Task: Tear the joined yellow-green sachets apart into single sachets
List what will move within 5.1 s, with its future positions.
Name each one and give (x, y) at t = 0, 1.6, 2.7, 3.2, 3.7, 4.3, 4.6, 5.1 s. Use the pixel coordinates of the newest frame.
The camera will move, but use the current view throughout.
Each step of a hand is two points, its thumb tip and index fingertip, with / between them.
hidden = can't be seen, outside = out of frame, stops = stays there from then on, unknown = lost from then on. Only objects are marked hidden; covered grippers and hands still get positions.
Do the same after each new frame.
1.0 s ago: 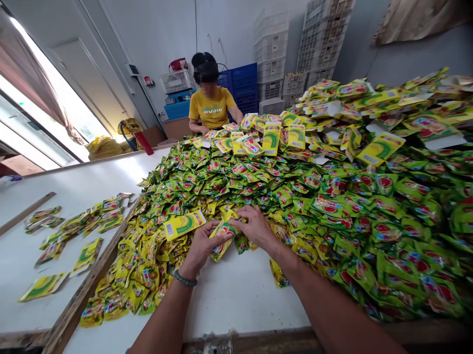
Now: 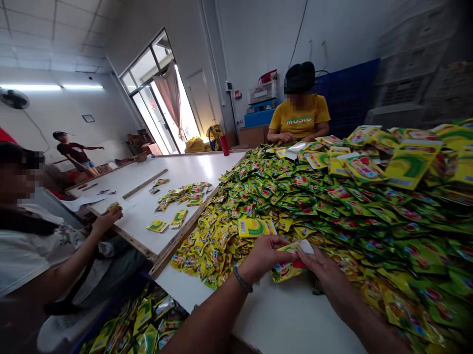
yellow-green printed carton: (290, 263) (319, 270) hidden hidden hidden hidden hidden hidden
yellow-green printed carton: (256, 227) (256, 227) (256, 227) (256, 227) (262, 234) (269, 241) (291, 271) (305, 264)
bunch of yellow and green sachets: hidden hidden (325, 268) (321, 263) (311, 261) (324, 250) (315, 259) (329, 248)
left hand: (302, 257)/(297, 252) (326, 262)/(305, 257) (326, 275)/(315, 264) (321, 262)/(307, 251) (308, 251)/(293, 244) (275, 250)/(268, 231) (303, 261)/(295, 238) (318, 277)/(311, 263)

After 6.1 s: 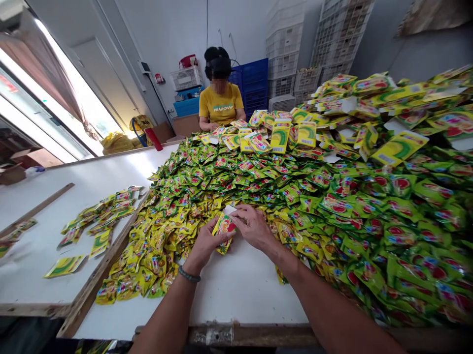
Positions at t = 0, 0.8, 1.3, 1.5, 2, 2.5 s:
yellow-green printed carton: (225, 229) (137, 206) (59, 268) stops
left hand: (234, 234)/(231, 224) (146, 208)/(141, 208) (176, 205)/(174, 202) (175, 197)/(171, 188) (174, 191)/(176, 195) (221, 223)/(218, 218)
right hand: (233, 216)/(230, 218) (233, 216)/(229, 206) unknown

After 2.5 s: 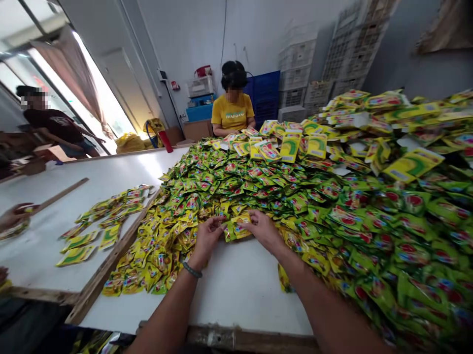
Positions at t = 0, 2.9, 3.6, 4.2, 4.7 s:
yellow-green printed carton: hidden (221, 220) (227, 233) (228, 240) (226, 239)
bunch of yellow and green sachets: (236, 228) (237, 226) (258, 207) (243, 224) hidden
left hand: (228, 225)/(225, 221) (221, 224)/(218, 210) (231, 230)/(219, 212) (233, 233)/(232, 227) (229, 229)/(228, 224)
right hand: (240, 223)/(243, 216) (234, 224)/(230, 220) (254, 204)/(253, 202) (239, 223)/(240, 222) (236, 223)/(234, 228)

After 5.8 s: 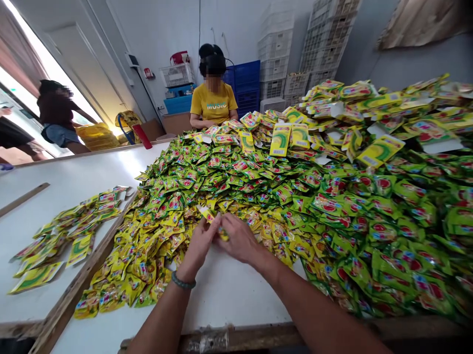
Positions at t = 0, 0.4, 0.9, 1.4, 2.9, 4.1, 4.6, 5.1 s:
yellow-green printed carton: (212, 221) (195, 223) (205, 226) (213, 237) (207, 237) (213, 243) (216, 244) (212, 242)
small green sachet: hidden hidden hidden (231, 210) (212, 220) hidden hidden hidden
right hand: (219, 232)/(219, 221) (241, 230)/(229, 229) (234, 233)/(223, 225) (240, 209)/(236, 204) (230, 224)/(230, 215) (229, 214)/(234, 215) (226, 215)/(230, 217) (224, 221)/(225, 219)

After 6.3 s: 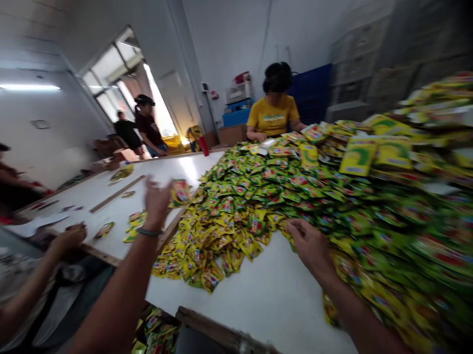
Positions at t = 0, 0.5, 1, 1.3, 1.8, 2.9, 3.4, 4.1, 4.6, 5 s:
yellow-green printed carton: hidden hidden hidden hidden hidden hidden (289, 147) (277, 166) (267, 241) (256, 246)
small green sachet: hidden hidden (278, 234) (288, 226) (285, 226) (277, 237) (281, 235) (284, 233) (283, 236) (281, 238)
left hand: (168, 176)/(148, 171) (259, 224)/(252, 216) (280, 236)/(278, 237) (262, 220)/(257, 209) (264, 212)/(261, 211) (279, 231)/(275, 236) (289, 153)/(279, 147) (291, 173)/(277, 168) (268, 233)/(262, 233) (266, 237)/(263, 237)
right hand: (290, 225)/(288, 226) (294, 241)/(292, 237) (276, 235)/(276, 229) (288, 225)/(286, 223) (289, 226)/(291, 221) unknown

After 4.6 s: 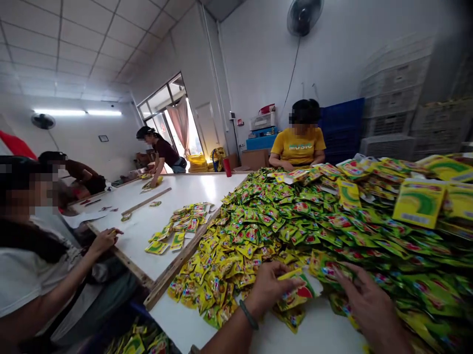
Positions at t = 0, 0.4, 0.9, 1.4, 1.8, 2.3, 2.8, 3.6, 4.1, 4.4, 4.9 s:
yellow-green printed carton: (299, 290) (284, 293) (293, 307) (289, 299) (286, 302) (170, 227) (167, 256) stops
small green sachet: (322, 288) (320, 291) (322, 298) (309, 283) hidden hidden hidden hidden hidden hidden hidden
small yellow sachet: hidden hidden hidden hidden hidden hidden (299, 279) (296, 314) (328, 343) (311, 292) (312, 290)
left hand: (304, 282)/(294, 278) (301, 286)/(295, 283) (317, 303)/(315, 300) (308, 289)/(304, 283) (310, 289)/(306, 287) (226, 219)/(208, 209) (290, 259)/(289, 250) (284, 305)/(289, 306) outside/(322, 335) (329, 307)/(320, 301) (326, 306)/(320, 314)

